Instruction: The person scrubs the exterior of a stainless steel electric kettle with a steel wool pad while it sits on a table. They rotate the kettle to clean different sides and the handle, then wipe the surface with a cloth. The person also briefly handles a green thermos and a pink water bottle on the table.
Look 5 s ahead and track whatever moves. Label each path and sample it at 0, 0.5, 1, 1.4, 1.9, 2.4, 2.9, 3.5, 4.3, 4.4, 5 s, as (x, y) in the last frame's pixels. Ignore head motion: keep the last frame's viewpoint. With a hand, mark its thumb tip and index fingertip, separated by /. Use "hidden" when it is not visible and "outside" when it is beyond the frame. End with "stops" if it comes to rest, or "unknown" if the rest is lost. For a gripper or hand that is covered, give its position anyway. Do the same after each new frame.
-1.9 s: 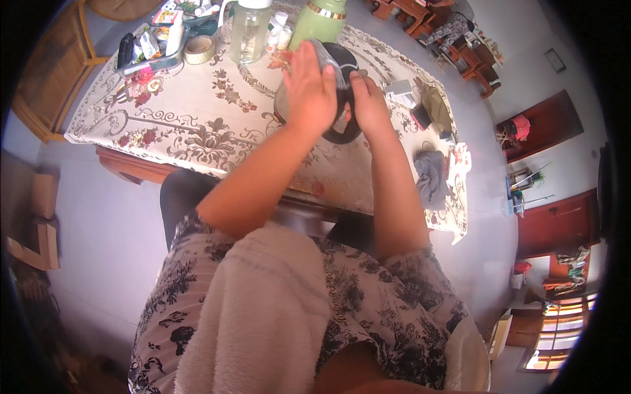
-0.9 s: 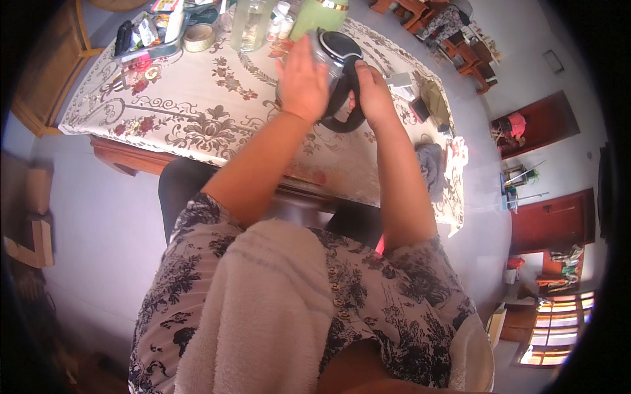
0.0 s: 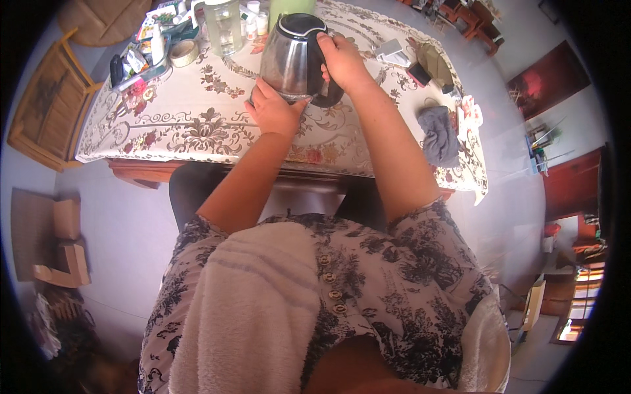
stainless steel electric kettle: (296, 59) (297, 60) (299, 58) (296, 60) (307, 64) (310, 63) (300, 64) (315, 69) (305, 66) (305, 65) (301, 81)
silver-gray scouring cloth: (288, 100) (265, 95) (292, 96) (275, 95) (263, 76) (281, 78) (249, 95) (316, 132) (324, 130) (344, 122) (343, 46)
left hand: (304, 100)/(258, 76) (275, 96)/(253, 59) (307, 100)/(261, 65) (288, 100)/(253, 57) (271, 99)/(261, 49) (301, 80)/(264, 46) (256, 99)/(251, 83) (308, 117)/(304, 111) (304, 53)/outside (306, 53)/(306, 7) (327, 23)/(305, 10)
right hand: (319, 33)/(322, 51) (322, 31)/(322, 50) (323, 32)/(322, 50) (326, 32)/(325, 50) (341, 32)/(341, 45) (340, 35)/(338, 50) (343, 30)/(345, 35) (306, 142)/(311, 115) (330, 126)/(330, 114) (346, 120)/(350, 105) (341, 54)/(349, 39)

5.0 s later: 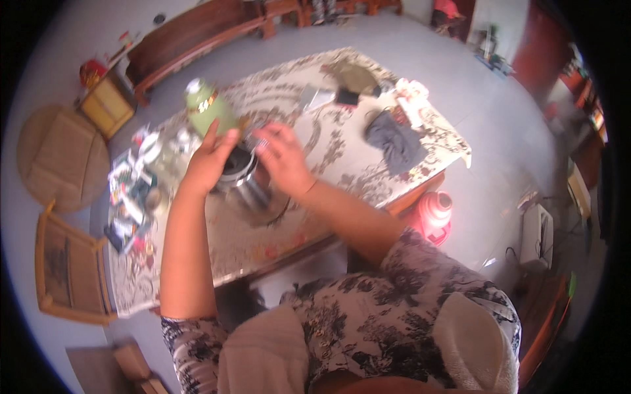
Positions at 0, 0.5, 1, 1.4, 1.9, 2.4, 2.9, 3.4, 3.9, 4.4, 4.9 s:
silver-gray scouring cloth: (258, 143) (270, 131) (282, 153) (278, 154) (280, 154) (279, 143) (272, 133) (271, 128) (276, 151) (272, 145) (289, 150)
left hand: (234, 135)/(216, 126) (230, 124)/(234, 136) (231, 127)/(232, 139) (223, 126)/(230, 136) (222, 128)/(229, 137) (223, 125)/(229, 136) (218, 123)/(227, 137) (216, 119)/(230, 135) (219, 120)/(233, 136) stops
right hand: (262, 151)/(260, 134) (274, 140)/(275, 123) (280, 151)/(280, 153) (277, 154)/(280, 154) (276, 156)/(284, 154) (275, 148)/(276, 138) (269, 145)/(269, 129) (266, 148)/(263, 127) (265, 151)/(266, 147) (270, 151)/(280, 153) (295, 133)/(285, 135)

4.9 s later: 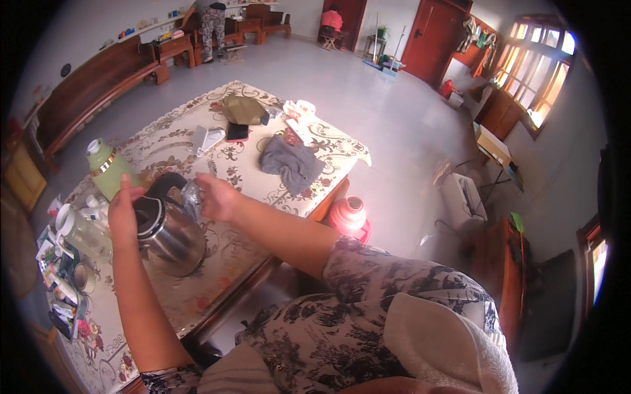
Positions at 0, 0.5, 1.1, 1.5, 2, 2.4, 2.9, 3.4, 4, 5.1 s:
silver-gray scouring cloth: (191, 197) (181, 183) (193, 203) (184, 194) (194, 205) (187, 190) (186, 208) (190, 208) (197, 204) (190, 209)
right hand: (194, 178)/(184, 183) (177, 192)/(177, 171) (184, 203)/(185, 202) (181, 196)/(183, 181) (186, 200)/(187, 197) (181, 194)/(182, 177) (182, 205)/(185, 203) (184, 212)/(187, 204) (186, 203)/(191, 198) (193, 221)/(189, 206)

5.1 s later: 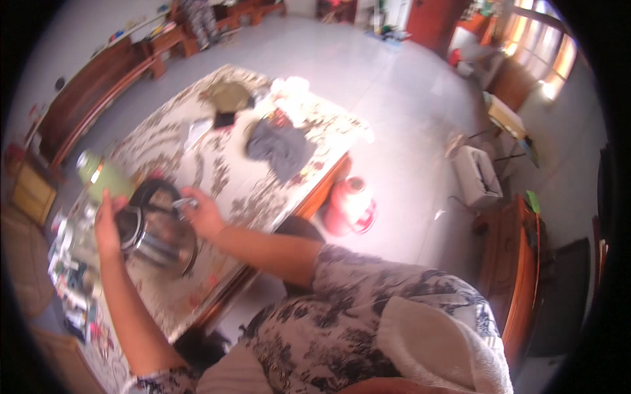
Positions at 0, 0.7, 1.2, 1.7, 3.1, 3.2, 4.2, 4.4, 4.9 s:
silver-gray scouring cloth: (183, 204) (188, 215) (188, 212) (214, 173) (186, 200) (189, 203) (205, 231) (183, 225) (158, 210)
left hand: (106, 194)/(123, 200) (108, 191)/(129, 200) (112, 187)/(130, 196) (105, 180)/(112, 185) (156, 219)/(117, 196) (156, 219)/(118, 197) (159, 220)/(117, 195) (153, 220)/(114, 196) (153, 222)/(117, 197)
right hand: (186, 215)/(183, 201) (193, 218)/(187, 211) (195, 216)/(191, 211) (212, 181)/(218, 177) (198, 218)/(184, 213) (199, 219)/(184, 214) (204, 223)/(197, 220) (186, 221)/(177, 215) (177, 217)/(164, 208)

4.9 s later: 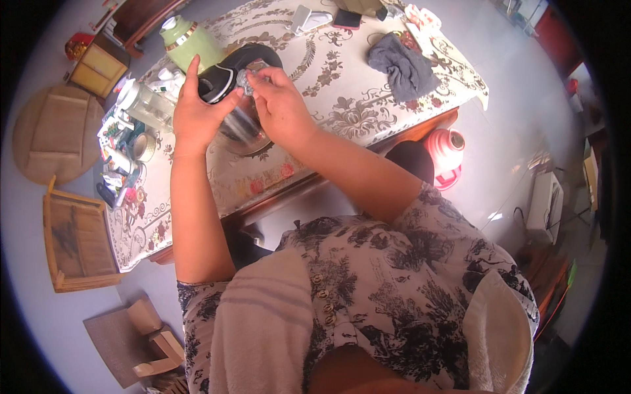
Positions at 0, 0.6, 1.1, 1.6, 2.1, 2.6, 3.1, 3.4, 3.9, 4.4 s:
silver-gray scouring cloth: (246, 81) (293, 123) (268, 82) (269, 88) (284, 110) (286, 104) (284, 103) (283, 101) (282, 95) (291, 87)
left hand: (237, 92)/(199, 60) (239, 92)/(200, 59) (230, 100)/(199, 59) (228, 112)/(202, 64) (228, 110)/(205, 61) (228, 109)/(199, 57) (223, 109)/(196, 60) (224, 109)/(197, 61) (229, 106)/(198, 61) (261, 161)/(216, 72)
right hand: (268, 94)/(255, 80) (287, 106)/(285, 102) (275, 60)/(255, 66) (295, 76)/(281, 78) (280, 108)/(281, 100) (277, 93)/(282, 93) (277, 99)/(275, 90) (274, 89)/(279, 89) (273, 96)/(273, 85) (285, 85)/(289, 82)

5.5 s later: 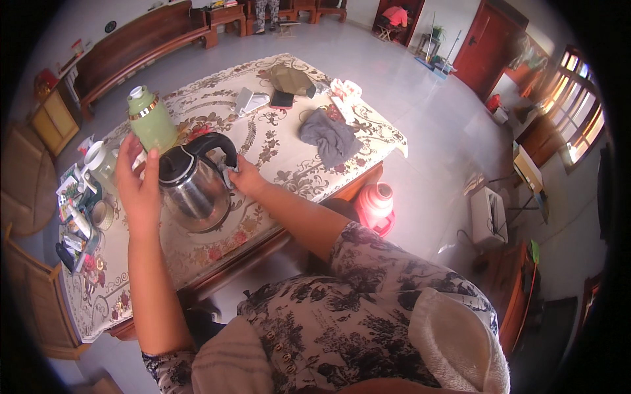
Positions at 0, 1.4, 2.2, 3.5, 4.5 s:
silver-gray scouring cloth: (229, 175) (222, 169) (225, 176) (223, 204) (212, 176)
left hand: (152, 151)/(135, 137) (167, 133)/(162, 139) (175, 130)/(169, 140) (154, 141)/(162, 142) (167, 141)/(171, 146)
right hand: (226, 171)/(231, 162) (216, 166)/(224, 167) (223, 172)/(228, 164) (228, 197)/(216, 181) (211, 205)/(214, 176)

